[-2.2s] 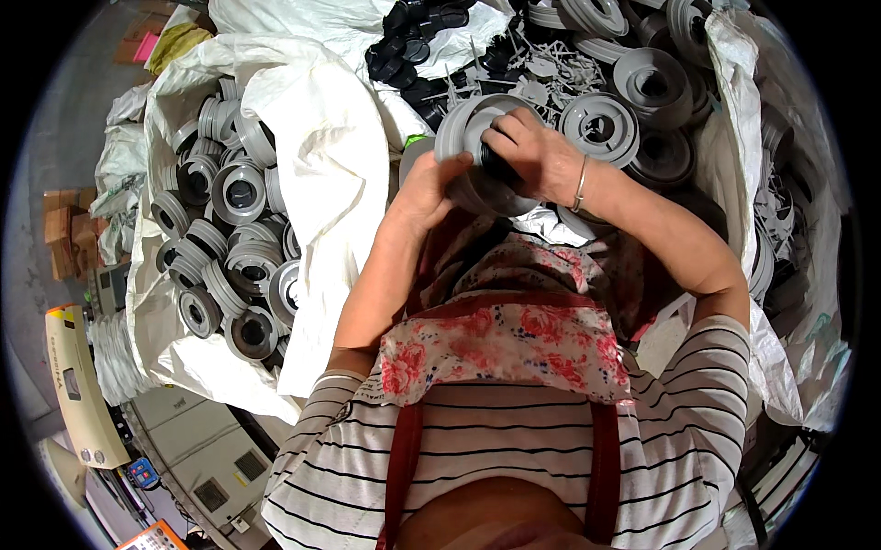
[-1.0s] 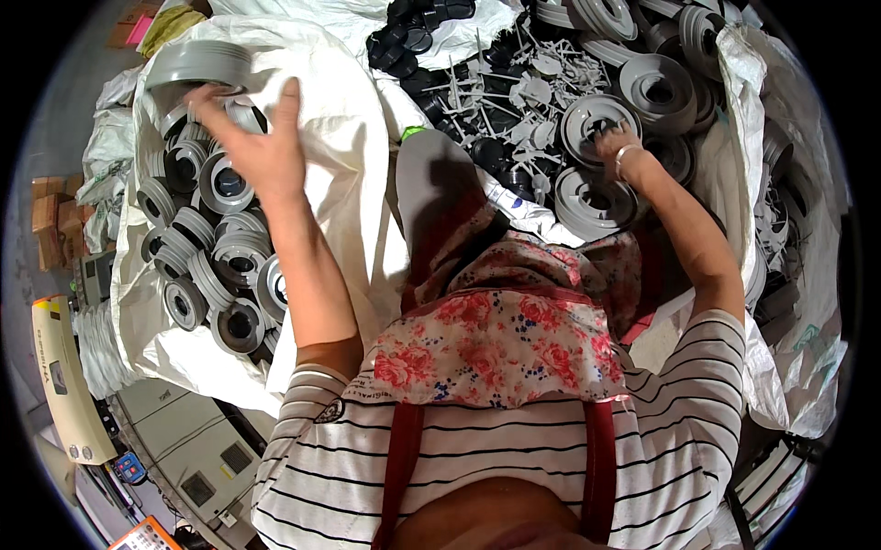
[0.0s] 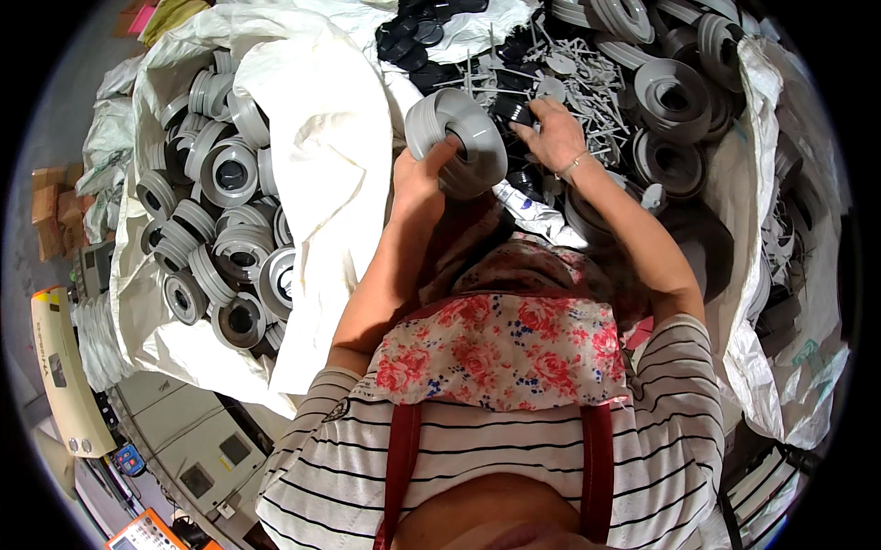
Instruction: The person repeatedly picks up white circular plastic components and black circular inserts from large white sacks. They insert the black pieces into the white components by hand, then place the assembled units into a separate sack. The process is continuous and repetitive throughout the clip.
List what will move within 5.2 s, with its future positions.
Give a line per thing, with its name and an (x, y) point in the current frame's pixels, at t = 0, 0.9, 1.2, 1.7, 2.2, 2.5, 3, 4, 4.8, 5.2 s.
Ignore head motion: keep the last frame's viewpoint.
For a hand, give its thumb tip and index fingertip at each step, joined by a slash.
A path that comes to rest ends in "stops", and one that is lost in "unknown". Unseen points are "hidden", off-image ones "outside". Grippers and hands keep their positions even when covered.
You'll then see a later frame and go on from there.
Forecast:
grey plastic ring lid: (456, 142) (525, 192) (518, 175) (521, 170) (209, 140) (246, 217) stops
grey plastic ring lid: (595, 212) hidden hidden hidden (582, 170) (493, 123) (456, 142) (504, 156) (203, 142) (272, 204)
grey plastic ring lid: (672, 99) (672, 99) (672, 99) (672, 99) (672, 99) (672, 99) (672, 99) (672, 99) (674, 100) (519, 125)
black plastic cap: (513, 111) (524, 178) (527, 158) (534, 161) (198, 127) (263, 201) (263, 201) (263, 201) (263, 201) hidden
black plastic cap: hidden hidden hidden hidden hidden hidden hidden (521, 158) (203, 141) hidden
left hand: (450, 141)/(456, 134) (491, 172)/(506, 167) (503, 180)/(503, 169) (514, 196)/(499, 167) (444, 122)/(436, 105) (474, 118)/(494, 120) (453, 172)/(457, 136) (490, 157)/(502, 159) (361, 84)/(343, 60) (493, 117)/(512, 122)
right hand: (515, 135)/(523, 121) (541, 204)/(509, 161) (517, 180)/(525, 138) (526, 161)/(536, 175) (575, 209)/(581, 173) (535, 148)/(532, 120) (541, 161)/(539, 150) (516, 175)/(527, 141) (663, 123)/(667, 109) (528, 143)/(541, 133)

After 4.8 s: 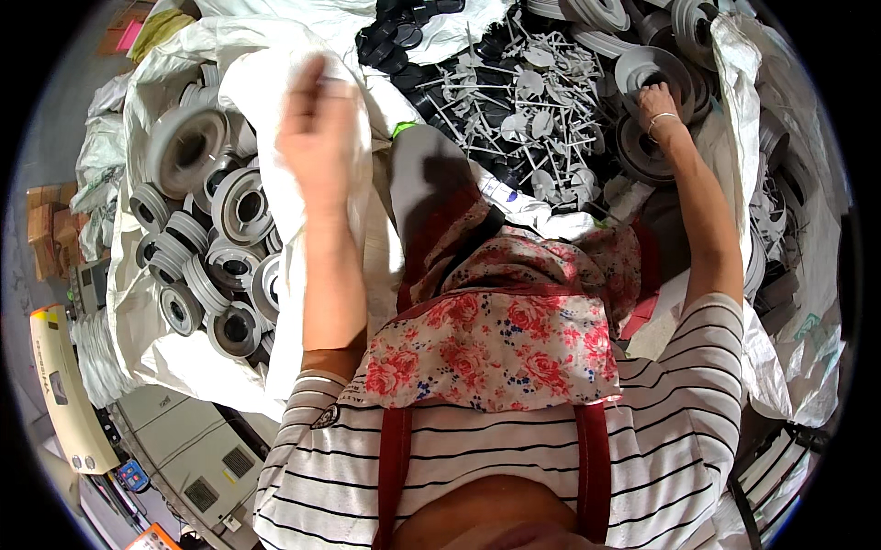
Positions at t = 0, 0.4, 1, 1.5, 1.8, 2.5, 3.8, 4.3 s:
grey plastic ring lid: (190, 151) (260, 213) stops
grey plastic ring lid: (652, 82) (494, 116) (413, 106) (418, 118) (479, 133) (486, 150) (226, 187) (226, 187)
grey plastic ring lid: hidden hidden (587, 58) (624, 48) (624, 48) (624, 48) (480, 96) (406, 105)
black plastic cap: hidden hidden hidden hidden (498, 130) (505, 153) (222, 180) (222, 180)
left hand: (335, 85)/(318, 65) (470, 111)/(489, 115) (428, 105)/(421, 98) (440, 131)/(427, 118) (454, 136)/(474, 135) (469, 152)/(483, 152) (448, 114)/(449, 111) (429, 118)/(415, 100)
right hand: (644, 108)/(647, 94) (506, 134)/(518, 124) (543, 105)/(559, 91) (506, 161)/(512, 156) (528, 121)/(522, 121) (519, 174)/(496, 126) (511, 60)/(515, 70) (511, 108)/(502, 105)

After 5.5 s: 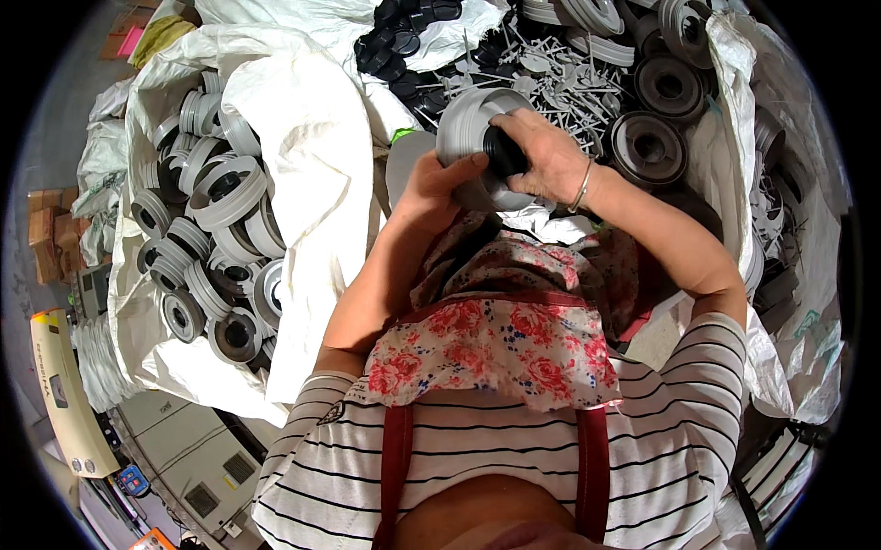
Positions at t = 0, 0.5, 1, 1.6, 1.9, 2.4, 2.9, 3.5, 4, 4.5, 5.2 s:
grey plastic ring lid: (485, 148) (161, 94) hidden hidden hidden hidden hidden hidden hidden hidden hidden
grey plastic ring lid: (647, 147) (645, 150) (571, 146) (448, 118) (438, 119) (481, 142) (472, 140) (174, 169) (208, 175) stops
grey plastic ring lid: (597, 12) (597, 12) (597, 12) (597, 12) (597, 12) (597, 12) (597, 12) (590, 5) (585, 29) (478, 105) (452, 95)
grey plastic ring lid: hidden hidden hidden hidden hidden hidden hidden hidden (622, 44) (545, 114) (545, 114)
black plastic cap: hidden hidden hidden (552, 140) (535, 112) (498, 144) (497, 138) hidden hidden hidden hidden
left hand: (479, 156)/(489, 152) (235, 83)/(154, 126) (513, 196)/(533, 145) (476, 153)/(453, 140) (465, 141)/(450, 131) (461, 146)/(475, 146) (478, 154)/(477, 146) (292, 87)/(246, 71) (518, 112)/(560, 82) (492, 145)/(492, 114) (479, 130)/(460, 124)
right hand: (512, 177)/(498, 121) (616, 134)/(627, 110) (588, 127)/(596, 108) (559, 152)/(561, 144) (541, 136)/(551, 129) (509, 169)/(491, 112) (492, 139)/(515, 146) (596, 49)/(618, 17) (600, 93)/(592, 54) (609, 137)/(609, 135) (575, 108)/(579, 105)

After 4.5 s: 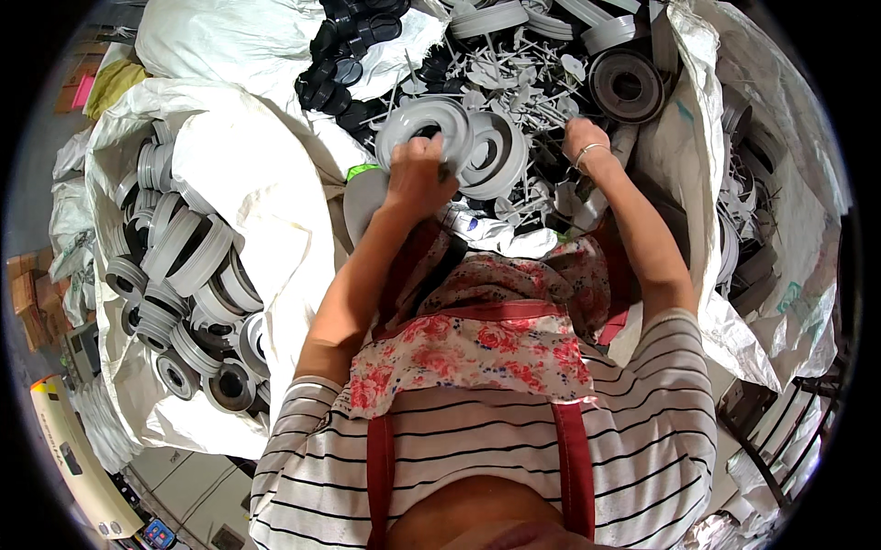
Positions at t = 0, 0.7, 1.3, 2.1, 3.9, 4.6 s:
grey plastic ring lid: (424, 142) (393, 146) (434, 179) (444, 204) (150, 233) (150, 233)
grey plastic ring lid: (487, 154) (487, 154) (487, 154) (487, 154) (406, 148) (367, 156)
black plastic cap: hidden (521, 104) (448, 172) hidden hidden hidden
left hand: (446, 171)/(442, 139) (428, 167)/(410, 160) (415, 180)/(430, 176) (409, 188)/(427, 186) (432, 189)/(400, 156) (375, 163)/(376, 149)
right hand: (566, 139)/(566, 135) (527, 122)/(531, 117) (455, 199)/(436, 143) (465, 211)/(428, 198) (451, 91)/(457, 92) (427, 135)/(436, 110)

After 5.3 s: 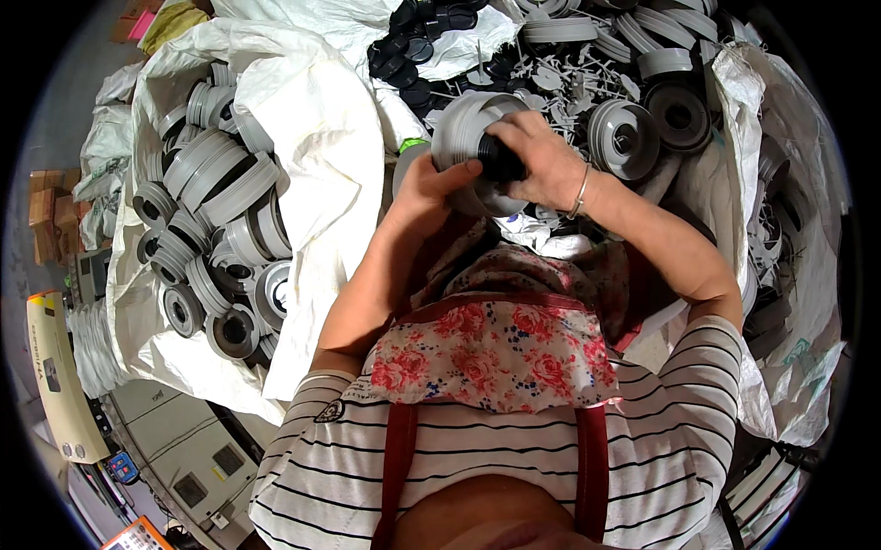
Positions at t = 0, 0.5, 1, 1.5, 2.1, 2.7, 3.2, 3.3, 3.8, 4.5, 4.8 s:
grey plastic ring lid: (482, 154) (487, 137) (192, 119) (222, 156) (222, 156) (222, 156) (222, 156) (222, 156) (175, 131) hidden hidden
grey plastic ring lid: (624, 139) (624, 139) (604, 147) (431, 102) (481, 123) (465, 134) (132, 121) (127, 165) (202, 74) hidden hidden
grey plastic ring lid: (560, 30) (560, 30) (560, 30) (560, 30) (560, 30) (560, 30) (560, 30) (560, 30) (556, 27) (480, 30) (450, 34)
black plastic cap: (500, 157) (336, 123) (191, 122) (223, 158) (223, 158) (223, 158) (223, 158) (223, 158) (176, 133) hidden hidden
black plastic cap: hidden hidden hidden hidden (499, 121) (487, 135) (131, 119) (129, 164) (200, 74) hidden hidden
left hand: (475, 166)/(483, 153) (498, 194)/(474, 152) (452, 132)/(422, 95) (435, 125)/(430, 107) (469, 134)/(475, 127) (475, 156)/(482, 158) (277, 111)/(188, 98) (297, 152)/(255, 120) (214, 147)/(201, 128) (418, 53)/(432, 67) (450, 110)/(444, 80)
right hand: (499, 176)/(501, 127) (510, 120)/(501, 161) (609, 114)/(603, 107) (522, 94)/(516, 90) (498, 136)/(506, 103) (491, 149)/(507, 146) (483, 135)/(491, 149) (491, 132)/(502, 137) (525, 57)/(526, 32) (510, 109)/(510, 64) (546, 19)/(564, 25)

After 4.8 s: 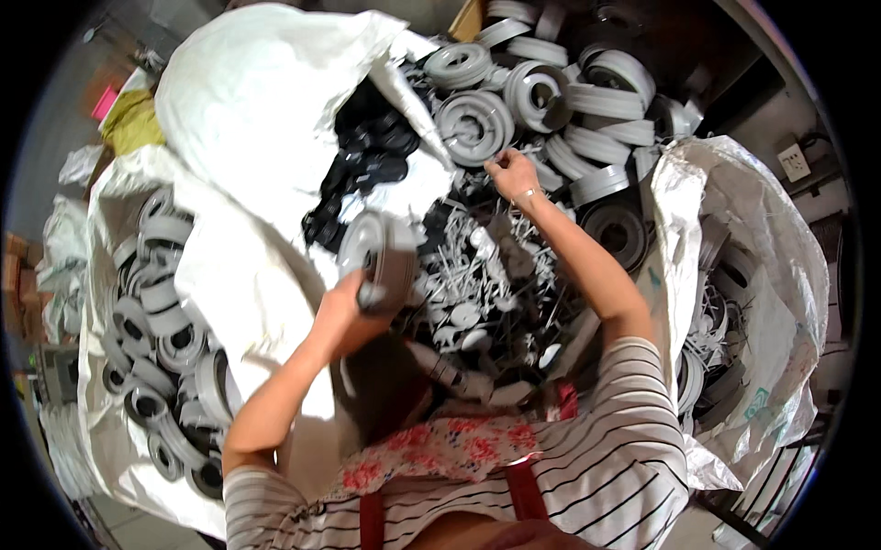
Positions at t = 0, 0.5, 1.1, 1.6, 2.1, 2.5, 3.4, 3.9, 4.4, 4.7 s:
grey plastic ring lid: (379, 261) (351, 233) (391, 410) (283, 333) (275, 301) (333, 330) (394, 419) (382, 418) (366, 410) (260, 491)
grey plastic ring lid: (475, 128) (463, 147) (484, 325) (478, 352) stops
black plastic cap: hidden hidden hidden hidden (384, 164) (416, 255) (436, 341) (432, 339) (416, 318) hidden
left hand: (387, 310)/(378, 272) (368, 260)/(349, 253) (419, 324)/(399, 300) (372, 323)/(341, 277) (350, 299)/(345, 290) (372, 294)/(376, 283) (402, 356)/(418, 337) (417, 376)/(415, 345) (418, 376)/(410, 336) (323, 342)/(246, 332)
right hand: (478, 166)/(496, 166) (481, 149)/(506, 165) (499, 318)/(535, 317) (404, 189)/(420, 158) (378, 175)/(374, 159) (422, 239)/(421, 211) (455, 356)/(415, 326) (444, 359)/(414, 323) (420, 346)/(429, 292) (448, 333)/(452, 296)

